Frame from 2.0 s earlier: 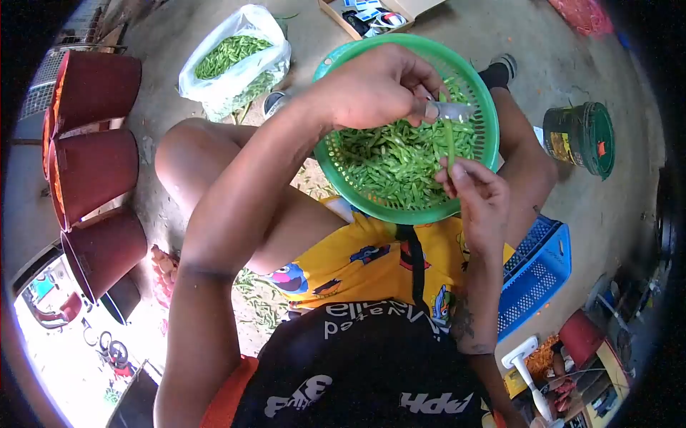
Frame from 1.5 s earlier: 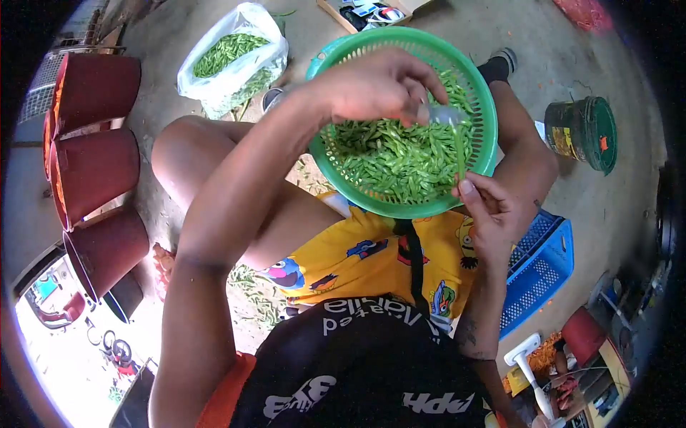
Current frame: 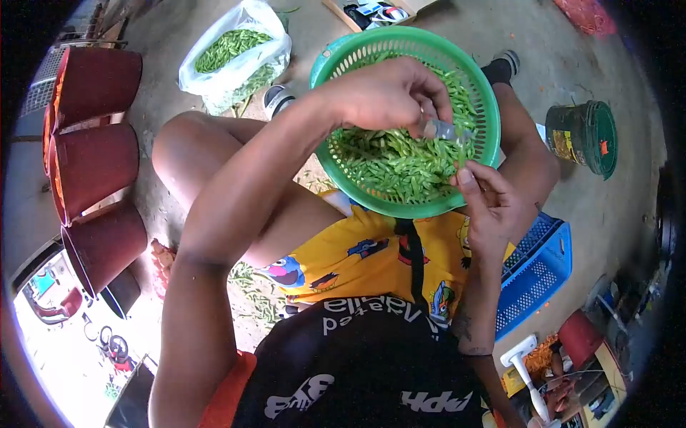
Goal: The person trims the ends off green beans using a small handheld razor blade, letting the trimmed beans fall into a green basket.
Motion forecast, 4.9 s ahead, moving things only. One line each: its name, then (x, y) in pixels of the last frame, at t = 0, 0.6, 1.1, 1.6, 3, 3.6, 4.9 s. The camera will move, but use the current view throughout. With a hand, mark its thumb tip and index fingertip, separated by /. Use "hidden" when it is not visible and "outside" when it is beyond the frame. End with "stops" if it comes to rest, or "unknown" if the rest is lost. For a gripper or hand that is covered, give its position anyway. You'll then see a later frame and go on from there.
small knife with red handle: (434, 128) (442, 146) (440, 128) (396, 105) (437, 131) (433, 109) (445, 160)
green bean: hidden hidden hidden hidden (448, 151) (456, 150) (460, 166)
left hand: (428, 136)/(444, 128) (434, 148)/(449, 142) (425, 133)/(447, 123) (393, 101)/(406, 76) (430, 136)/(444, 127) (426, 122)/(438, 110) (434, 160)/(449, 147)
right hand: (461, 175)/(460, 162) (459, 175)/(456, 166) (464, 172)/(462, 163) (463, 145)/(463, 135) (449, 168)/(444, 156) (457, 177)/(454, 163) (453, 176)/(449, 164)

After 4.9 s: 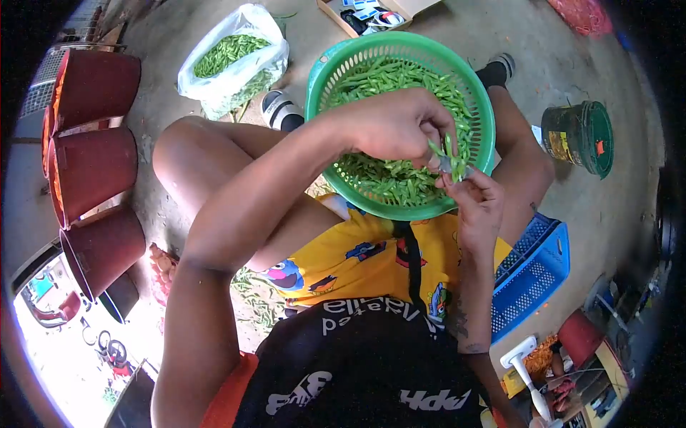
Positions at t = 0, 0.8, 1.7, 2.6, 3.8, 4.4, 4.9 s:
small knife with red handle: (441, 163) (390, 100) (372, 65) (371, 65) (439, 132) (443, 152) (436, 138)
left hand: (430, 163)/(445, 150) (369, 97)/(387, 75) (357, 60)/(377, 39) (352, 61)/(373, 41) (432, 140)/(444, 123) (432, 154)/(450, 142) (429, 144)/(444, 133)
right hand: (448, 178)/(445, 167) (451, 146)/(452, 133) (438, 131)/(429, 115) (433, 126)/(429, 116) (469, 181)/(462, 175) (468, 188)/(461, 181) (467, 186)/(459, 179)

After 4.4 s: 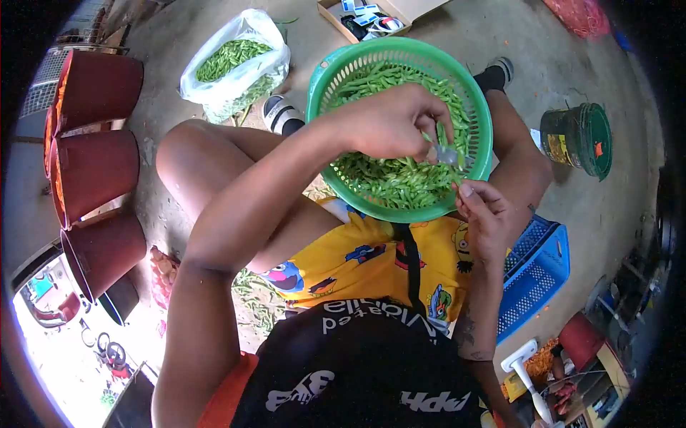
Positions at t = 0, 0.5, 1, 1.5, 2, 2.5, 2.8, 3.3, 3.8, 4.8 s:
small knife with red handle: (439, 154) (433, 141) (427, 130) (435, 150) (438, 148) (428, 134) (435, 153) (422, 133) (385, 99) (424, 119)
left hand: (429, 157)/(446, 144) (426, 147)/(440, 136) (422, 139)/(433, 126) (426, 154)/(439, 142) (424, 152)/(438, 140) (424, 147)/(435, 134) (428, 157)/(441, 145) (402, 134)/(421, 121) (367, 100)/(386, 75) (418, 127)/(430, 111)
right hand: (465, 189)/(458, 183) (464, 188)/(456, 181) (464, 185)/(456, 178) (460, 180)/(452, 172) (458, 182)/(451, 174) (455, 188)/(453, 173) (456, 185)/(454, 171) (448, 181)/(449, 165) (414, 133)/(407, 125) (445, 150)/(442, 138)

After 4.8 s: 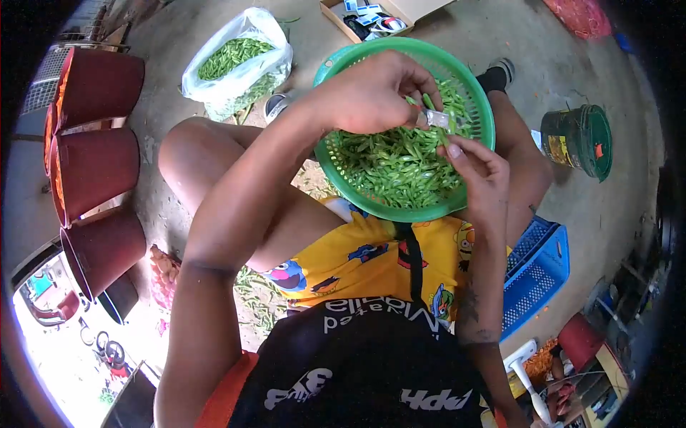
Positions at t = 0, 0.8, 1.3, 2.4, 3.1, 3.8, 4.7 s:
small knife with red handle: (429, 119) (432, 118) (440, 135) (447, 156) (454, 169) (406, 113) (384, 66)
green bean: (443, 137) (455, 149) (455, 151) (462, 161) (453, 168) hidden hidden
left hand: (423, 126)/(435, 111) (425, 132)/(435, 114) (420, 139)/(437, 125) (427, 157)/(445, 143) (431, 168)/(450, 156) (387, 107)/(406, 84) (369, 67)/(388, 42)
right hand: (449, 150)/(446, 137) (462, 174)/(461, 161) (459, 169)/(457, 157) (461, 172)/(457, 167) (458, 176)/(457, 163) (455, 148)/(456, 136) (392, 144)/(386, 126)

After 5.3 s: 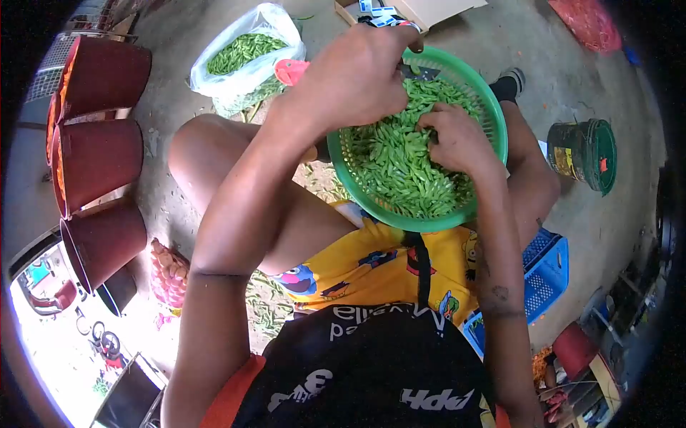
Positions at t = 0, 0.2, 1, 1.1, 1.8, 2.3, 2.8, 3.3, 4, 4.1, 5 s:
small knife with red handle: (407, 72) (408, 69) (441, 101) (450, 123) (458, 161) (457, 171) (462, 170) (460, 155) (457, 149) (457, 150) (462, 158)
green bean: hidden hidden (470, 156) (464, 169) (467, 185) (470, 192) (469, 186) (469, 175) (472, 171) stops
left hand: (389, 69)/(414, 44) (390, 66)/(413, 41) (429, 106)/(449, 88) (438, 128)/(458, 108) (441, 165)/(461, 157) (444, 171)/(464, 157) (444, 170)/(462, 162) (444, 156)/(460, 147) (440, 155)/(460, 143) (439, 154)/(458, 141) (441, 160)/(459, 144)
right hand: (437, 142)/(426, 128) (434, 141)/(428, 126) (479, 132)/(461, 119) (472, 144)/(458, 130) (476, 205)/(464, 198) (476, 203)/(466, 197) (475, 201)/(466, 193) (479, 197)/(468, 190) stops

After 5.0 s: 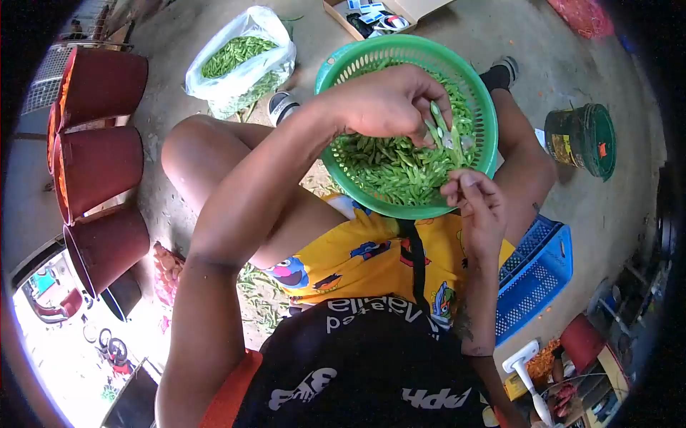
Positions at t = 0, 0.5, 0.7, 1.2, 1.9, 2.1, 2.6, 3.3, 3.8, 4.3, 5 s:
small knife with red handle: (445, 139) (434, 116) (450, 154) (451, 165) (433, 135) (408, 118) (404, 72) (433, 103) (441, 137) (445, 142) (445, 147)
green bean: (458, 151) (452, 150) (451, 159) (453, 170) hidden hidden hidden hidden hidden hidden hidden
green bean: hidden hidden hidden hidden hidden hidden hidden (450, 149) (454, 176) (458, 176) (460, 179)
left hand: (423, 142)/(441, 126) (410, 126)/(429, 113) (423, 152)/(444, 140) (429, 162)/(450, 147) (421, 140)/(439, 122) (391, 111)/(413, 88) (395, 75)/(399, 63) (422, 108)/(435, 99) (431, 139)/(449, 126) (434, 144)/(449, 131) (435, 150)/(453, 142)
right hand: (464, 177)/(453, 170) (459, 175)/(450, 171) (457, 173)/(448, 171) (457, 176)/(448, 171) (462, 174)/(456, 171) (463, 153)/(463, 152) (422, 115)/(417, 101) (449, 138)/(449, 122) (454, 164)/(449, 159) (459, 169)/(455, 163) (461, 166)/(457, 157)

